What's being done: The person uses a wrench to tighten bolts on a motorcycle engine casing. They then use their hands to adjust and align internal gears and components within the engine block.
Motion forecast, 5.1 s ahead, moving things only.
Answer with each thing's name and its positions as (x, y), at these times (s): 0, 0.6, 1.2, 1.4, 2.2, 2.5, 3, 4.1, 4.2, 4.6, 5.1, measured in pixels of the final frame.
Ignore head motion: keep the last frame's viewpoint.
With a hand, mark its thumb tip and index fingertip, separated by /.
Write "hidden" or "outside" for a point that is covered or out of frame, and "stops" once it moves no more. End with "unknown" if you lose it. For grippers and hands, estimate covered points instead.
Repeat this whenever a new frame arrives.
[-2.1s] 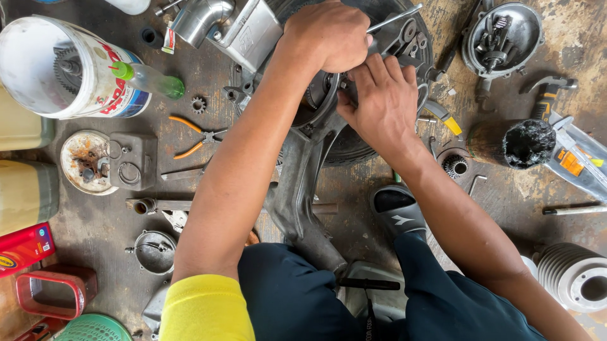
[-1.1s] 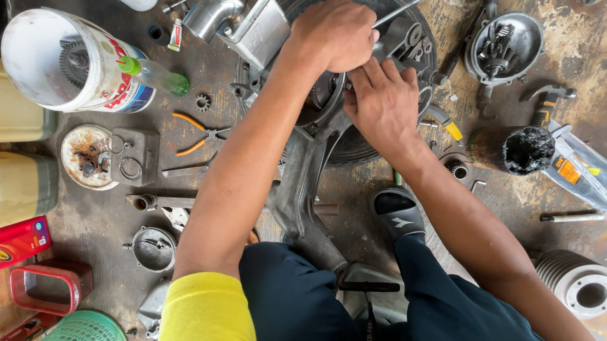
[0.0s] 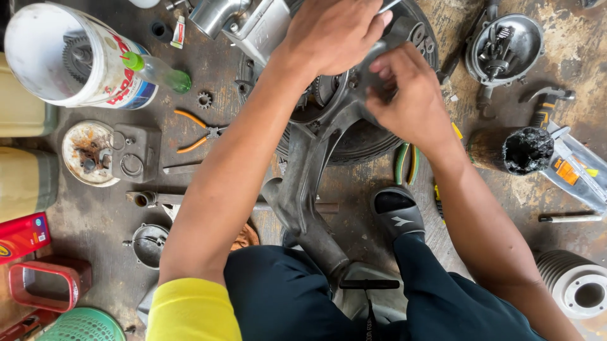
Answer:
silver combination wrench: (389, 6) (415, 69) (332, 171) (325, 172) (347, 190) stops
grey metal engine casing: (317, 127) (317, 127) (321, 113) (319, 112) (318, 118) (320, 118) (320, 115) (317, 115) (317, 115) (318, 114) (323, 117)
left hand: (378, 16)/(372, 3) (378, 79)/(374, 66) (328, 58)/(344, 51) (333, 61)/(338, 58) (333, 58)/(340, 52) (329, 61)/(340, 54) (328, 75)/(340, 52) (334, 85)/(333, 78) (335, 85)/(333, 78) (338, 86)/(336, 74) (334, 63)/(353, 52)
right hand: (375, 91)/(377, 72) (407, 71)/(403, 39) (335, 178)/(343, 175) (337, 174)/(345, 169) (367, 95)/(375, 76) (360, 86)/(367, 74) (360, 88)/(366, 69) (352, 69)/(346, 65) (353, 69)/(349, 65) (362, 70)/(352, 64) (360, 94)/(364, 70)

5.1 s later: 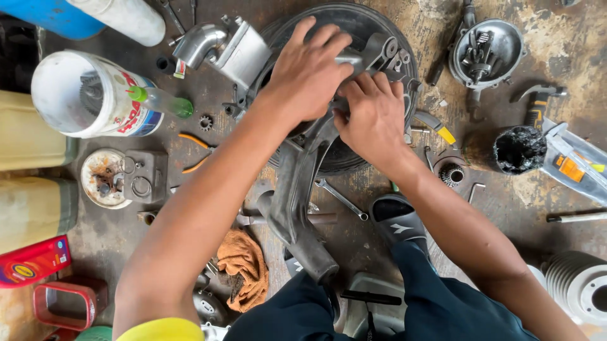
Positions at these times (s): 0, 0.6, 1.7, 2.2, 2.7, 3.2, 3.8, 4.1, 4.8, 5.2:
left hand: (319, 85)/(335, 75) (323, 82)/(331, 78) (332, 83)/(334, 74) (328, 82)/(333, 72) (327, 80)/(333, 73) (326, 80)/(332, 71) (326, 77)/(333, 71) (333, 87)/(332, 72) (326, 76)/(333, 73) (325, 76)/(334, 74)

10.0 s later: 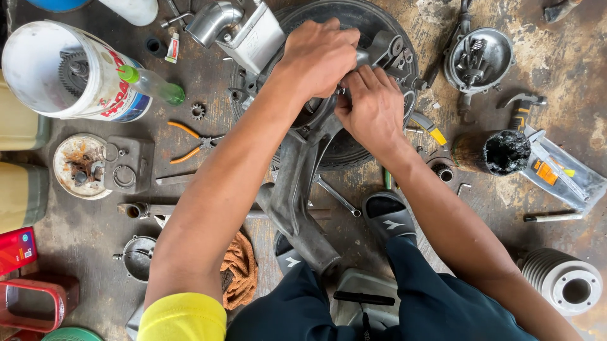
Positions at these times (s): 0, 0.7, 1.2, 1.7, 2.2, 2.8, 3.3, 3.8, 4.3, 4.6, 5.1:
left hand: (328, 69)/(332, 64) (326, 67)/(329, 70) (326, 66)/(328, 66) (319, 67)/(328, 61) (322, 70)/(330, 57) (319, 71)/(327, 59) (326, 83)/(325, 70) (329, 109)/(326, 90) (331, 95)/(330, 85) stops

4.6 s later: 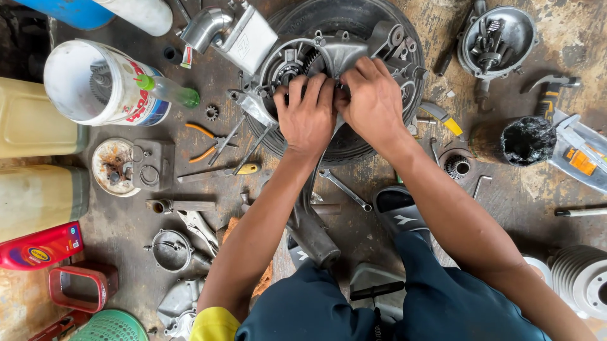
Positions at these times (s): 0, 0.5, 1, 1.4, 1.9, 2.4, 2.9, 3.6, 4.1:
left hand: (330, 87)/(328, 78) (330, 88)/(328, 78) (329, 88)/(327, 79) (327, 86)/(327, 77) (327, 83)/(325, 78) (321, 113)/(319, 101) (319, 117)/(321, 88) (329, 117)/(301, 74) (325, 92)/(324, 69)

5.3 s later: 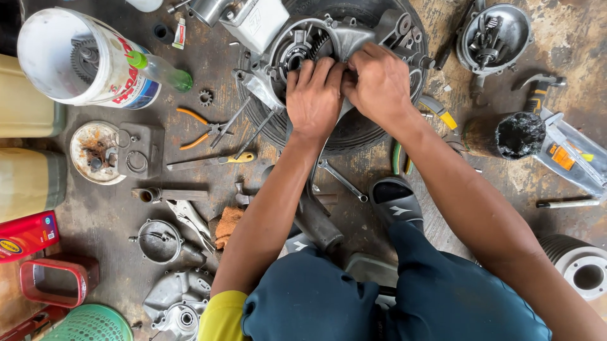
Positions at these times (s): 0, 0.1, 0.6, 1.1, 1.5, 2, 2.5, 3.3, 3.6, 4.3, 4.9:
left hand: (336, 71)/(336, 66) (338, 71)/(336, 65) (334, 86)/(331, 63) (329, 97)/(330, 81) (328, 96)/(326, 84) (327, 97)/(326, 83) (328, 96)/(327, 82) (329, 95)/(328, 76) (329, 96)/(329, 75) (329, 94)/(329, 74) (338, 97)/(336, 64)
right hand: (352, 76)/(356, 70) (353, 75)/(357, 70) (351, 80)/(358, 64) (353, 74)/(356, 63) (348, 75)/(354, 68) (351, 74)/(351, 63) (349, 75)/(353, 64) (348, 76)/(353, 62) (348, 76)/(354, 68) (347, 81)/(354, 60) (373, 57)/(357, 59)

